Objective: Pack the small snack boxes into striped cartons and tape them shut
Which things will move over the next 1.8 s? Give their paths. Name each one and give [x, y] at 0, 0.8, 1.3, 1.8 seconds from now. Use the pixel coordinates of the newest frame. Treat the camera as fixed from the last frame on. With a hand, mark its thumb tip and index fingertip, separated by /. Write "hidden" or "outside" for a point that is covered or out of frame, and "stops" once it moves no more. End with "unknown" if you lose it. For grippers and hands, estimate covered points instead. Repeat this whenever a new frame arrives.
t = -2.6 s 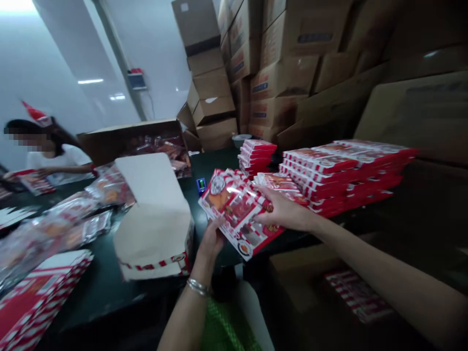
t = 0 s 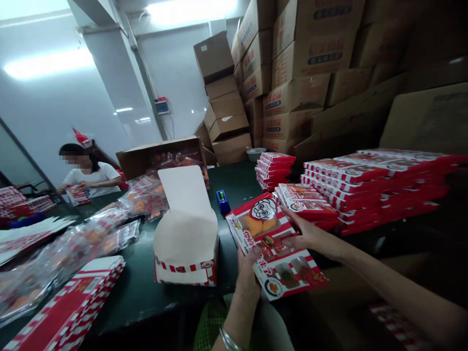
bunch of red-and-white snack boxes: [273, 246] [178, 196] [202, 214] [206, 242]
striped carton with white lid: [186, 250] [194, 248] [200, 242] [207, 248]
left hand: [260, 246]/[252, 229] [170, 261]/[166, 267] [174, 258]/[168, 264] [189, 211]/[193, 215]
right hand: [283, 239]/[276, 204] [178, 189]/[175, 170] [203, 215]/[187, 194] [202, 243]/[191, 223]

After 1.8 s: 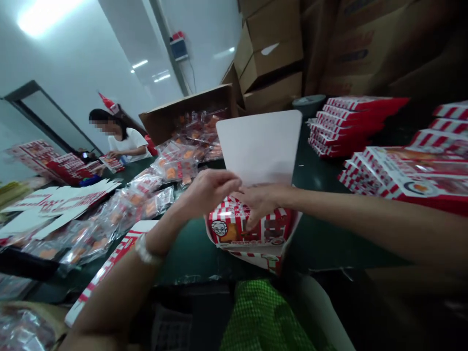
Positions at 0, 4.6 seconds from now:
bunch of red-and-white snack boxes: [250, 222] [250, 242]
bunch of red-and-white snack boxes: [409, 177] [361, 193]
left hand: [234, 189]/[238, 193] [357, 175]/[356, 183]

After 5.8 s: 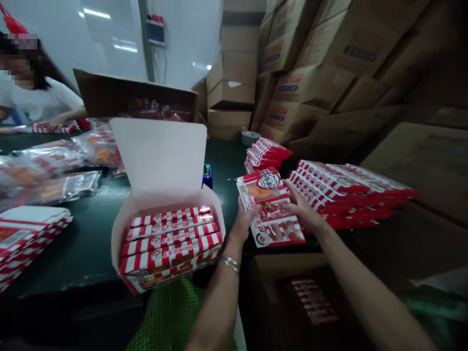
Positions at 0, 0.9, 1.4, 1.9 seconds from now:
bunch of red-and-white snack boxes: [172, 239] [172, 239] [174, 243] [192, 232]
bunch of red-and-white snack boxes: [269, 208] [285, 233] [301, 212] [170, 168]
striped carton with white lid: [170, 244] [170, 244] [168, 248] [190, 239]
left hand: [262, 206]/[246, 191] [276, 226]/[260, 209] [206, 248]/[207, 220] [177, 229]/[174, 211]
right hand: [279, 203]/[282, 182] [303, 227]/[287, 196] [312, 198]/[285, 163] [168, 157]/[149, 120]

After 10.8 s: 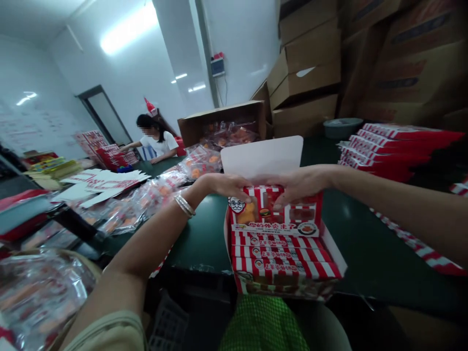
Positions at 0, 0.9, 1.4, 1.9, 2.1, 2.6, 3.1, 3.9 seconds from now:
bunch of red-and-white snack boxes: [275, 209] [289, 180] [275, 185] [281, 209] [282, 209] [278, 214] [274, 215] [270, 218]
left hand: [250, 201]/[253, 200] [255, 233]/[259, 234] [260, 233]/[273, 231] [235, 228]/[235, 235] [234, 235]/[236, 240] [230, 223]/[229, 214] [247, 209]/[246, 199] [292, 269]/[286, 222]
right hand: [270, 202]/[263, 183] [291, 181]/[289, 176] [289, 197]/[284, 185] [289, 213]/[290, 204] [288, 213]/[291, 204] [278, 216]/[279, 207] unknown

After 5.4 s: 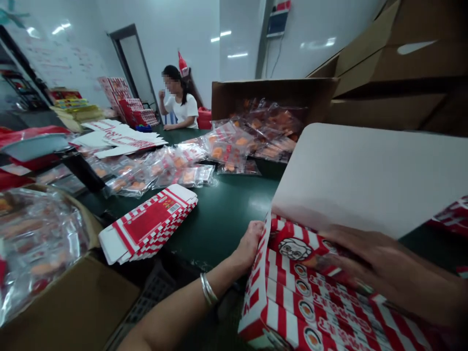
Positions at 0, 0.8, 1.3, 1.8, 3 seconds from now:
bunch of red-and-white snack boxes: [325, 258] [327, 255] [319, 252] [315, 250] [325, 259]
left hand: [260, 223]/[266, 231] [258, 219]/[259, 208] [271, 243]/[298, 223] [272, 235]/[304, 229] [270, 233]/[299, 220]
right hand: [326, 254]/[307, 240] [299, 263]/[294, 247] [301, 254]/[291, 247] [308, 257]/[299, 249] [295, 255]/[290, 256]

